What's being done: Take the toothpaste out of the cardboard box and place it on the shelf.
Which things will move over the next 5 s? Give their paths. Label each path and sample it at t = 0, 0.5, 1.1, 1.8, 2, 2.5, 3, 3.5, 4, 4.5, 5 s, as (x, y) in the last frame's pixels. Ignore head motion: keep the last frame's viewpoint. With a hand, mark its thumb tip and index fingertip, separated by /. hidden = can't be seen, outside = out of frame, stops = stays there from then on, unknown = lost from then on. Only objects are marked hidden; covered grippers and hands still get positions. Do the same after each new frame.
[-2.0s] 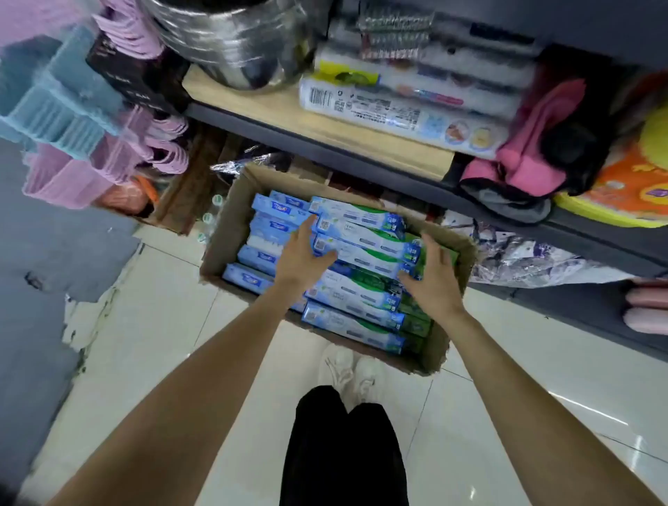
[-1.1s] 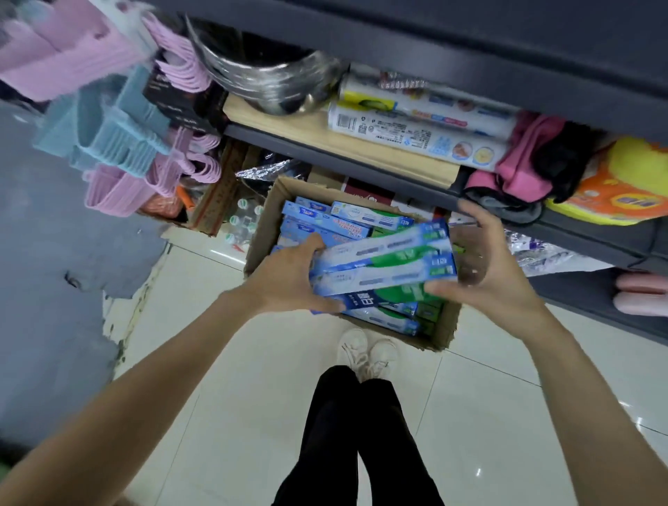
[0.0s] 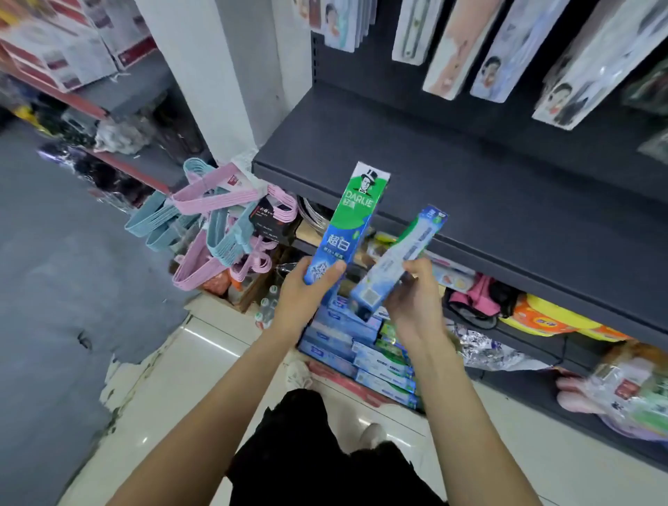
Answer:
blue-green Darlie toothpaste box: (399, 261) (373, 232) (336, 109) (359, 91) stops
blue-green Darlie toothpaste box: (348, 230) (273, 173) (245, 146) (295, 123) (317, 118) (332, 96) (340, 99) stops
blue-green Darlie toothpaste box: (384, 373) (384, 373) (384, 373) (384, 373) (384, 373) (384, 373) (384, 373) (384, 373) (385, 358) (407, 324) (444, 307)
blue-green Darlie toothpaste box: (383, 361) (383, 361) (383, 361) (383, 361) (383, 361) (383, 361) (383, 361) (383, 361) (388, 343) (408, 305) (417, 295)
left hand: (343, 266)/(336, 265) (281, 212)/(271, 198) (239, 152)/(244, 147) (302, 137)/(301, 145) (297, 132)/(292, 138) (303, 167)/(286, 137) (314, 235)/(320, 231) (353, 344)/(346, 328) (375, 355)/(358, 327) (377, 306)/(376, 288) (424, 356)/(404, 289)
right hand: (393, 260)/(398, 256) (368, 215)/(357, 214) (344, 116)/(346, 97) (291, 131)/(294, 125) (317, 131)/(324, 106) (346, 116)/(351, 94) (357, 276)/(351, 269) (394, 362)/(410, 350) (399, 348)/(419, 339) (438, 309)/(453, 296) (417, 303)/(425, 294)

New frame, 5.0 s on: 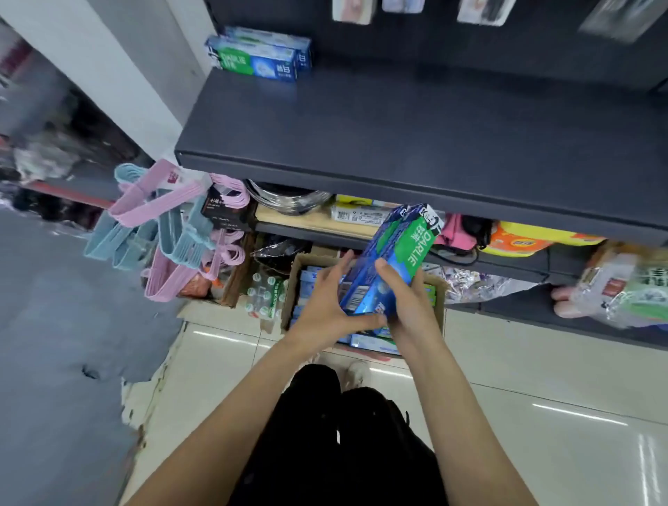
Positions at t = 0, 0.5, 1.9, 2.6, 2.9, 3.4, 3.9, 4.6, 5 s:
blue-green Darlie toothpaste box: (400, 263) (372, 249) (255, 64) stops
blue-green Darlie toothpaste box: (373, 257) (322, 248) (154, 130) (242, 78) stops
blue-green Darlie toothpaste box: (364, 273) (364, 273) (364, 273) (364, 273) (364, 273) (364, 273) (368, 278) (326, 286) (304, 247)
blue-green Darlie toothpaste box: (376, 343) (376, 343) (376, 343) (376, 343) (376, 343) (376, 343) (376, 344) (386, 315) (382, 299)
left hand: (389, 319)/(359, 253) (332, 257)/(329, 247) (163, 132)/(174, 142) (212, 156)/(214, 142) (287, 291)/(290, 279) (359, 295)/(356, 273) (367, 287)/(367, 273) (328, 265)/(340, 279) (294, 227)/(323, 246)
right hand: (373, 265)/(383, 252) (348, 268)/(358, 225) (158, 169)/(151, 125) (249, 148)/(248, 146) (369, 314)/(368, 309) (384, 335)/(387, 321) (374, 347)/(378, 333) (396, 305)/(393, 304) (392, 290)/(380, 286)

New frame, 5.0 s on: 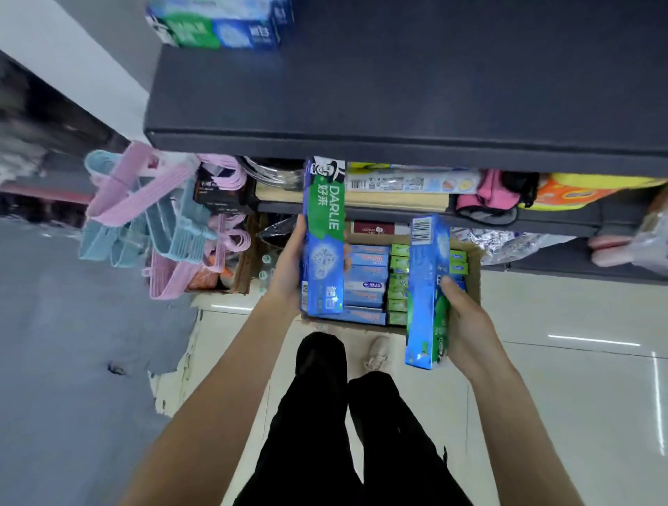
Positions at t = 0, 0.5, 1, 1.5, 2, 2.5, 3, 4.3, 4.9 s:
blue-green Darlie toothpaste box: (325, 238) (206, 131) (196, 17) (226, 56) (211, 39) stops
blue-green Darlie toothpaste box: (428, 292) (354, 202) (285, 125) (258, 111) (241, 74) (220, 61) (224, 72) stops
green Crest toothpaste box: (429, 265) (429, 265) (429, 265) (429, 265) (429, 265) (429, 265) (429, 265) (434, 271) (444, 267)
green Crest toothpaste box: (437, 253) (437, 253) (437, 253) (437, 253) (437, 253) (437, 253) (437, 253) (432, 260) (428, 265)
left hand: (310, 216)/(346, 233) (204, 118)/(195, 100) (172, 21)/outside (186, 61)/(152, 38) (231, 159)/(237, 93) (197, 99)/(200, 41) (251, 229)/(262, 217) (407, 275)/(416, 246) (435, 303)/(411, 280)
right hand: (438, 279)/(422, 274) (339, 183)/(353, 169) (272, 88)/(275, 112) (265, 58)/(244, 84) (238, 71)/(246, 56) (251, 44)/(251, 43) (375, 292)/(366, 279) (431, 284)/(430, 257) (431, 280)/(445, 273)

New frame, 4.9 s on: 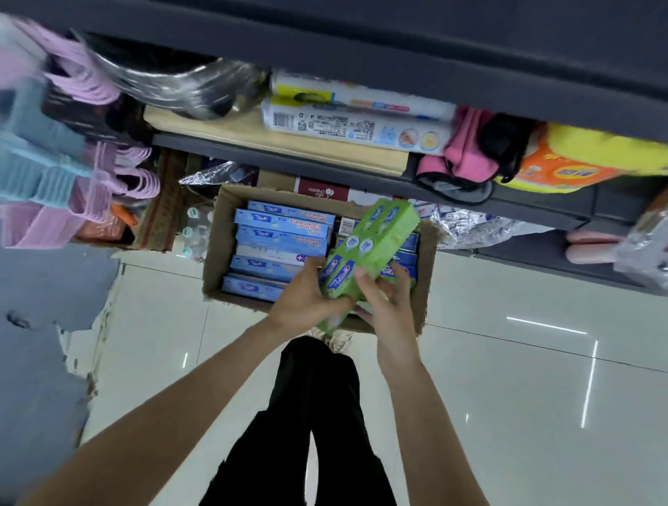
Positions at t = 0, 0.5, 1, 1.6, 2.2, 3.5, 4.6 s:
green Crest toothpaste box: (376, 254) (501, 256) (533, 276) outside outside stops
green Crest toothpaste box: (353, 248) (318, 158) (258, 117) (116, 21) outside outside hidden
left hand: (355, 302)/(335, 265) (311, 209)/(305, 183) (266, 160)/(267, 128) (112, 23)/(159, 34) outside outside (257, 276)/(258, 254)
right hand: (354, 270)/(380, 260) (475, 294)/(432, 226) (440, 270)/(506, 230) outside outside outside (362, 272)/(361, 246)

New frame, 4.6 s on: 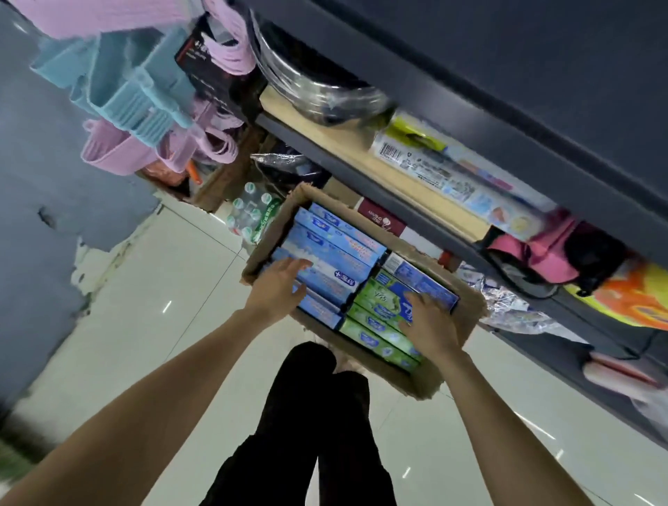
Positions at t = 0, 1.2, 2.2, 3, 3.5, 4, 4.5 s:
green Crest toothpaste box: (394, 304) (424, 319) outside outside outside stops
blue Crest toothpaste box: (336, 237) (344, 238) (233, 269) (342, 136) (568, 15) outside outside
left hand: (302, 282)/(310, 261) (344, 242)/(355, 224) (293, 258)/(268, 205) (326, 71)/(374, 106) outside outside (492, 77)/(490, 2)
right hand: (399, 318)/(406, 292) (421, 296)/(404, 295) outside outside outside outside outside

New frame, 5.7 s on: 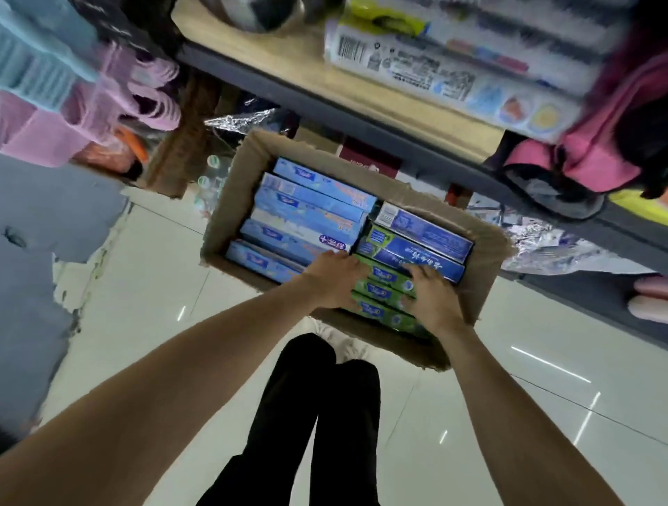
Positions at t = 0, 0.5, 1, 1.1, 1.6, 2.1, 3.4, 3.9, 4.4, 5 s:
green Crest toothpaste box: (382, 315) (388, 312) (352, 295) (334, 283) (310, 185) hidden hidden hidden hidden hidden
green Crest toothpaste box: (383, 294) (390, 286) (392, 290) (401, 294) (447, 368) hidden hidden hidden hidden hidden
green Crest toothpaste box: (387, 275) (392, 270) (400, 275) (413, 278) (583, 391) hidden hidden hidden hidden hidden
left hand: (361, 303)/(367, 266) (373, 310)/(370, 288) (328, 308)/(340, 268) (314, 303)/(313, 263) (326, 277)/(350, 221) unknown
right hand: (400, 295)/(406, 262) (395, 303)/(387, 250) (392, 307)/(390, 249) (396, 304)/(399, 250) (656, 461)/(469, 305) unknown

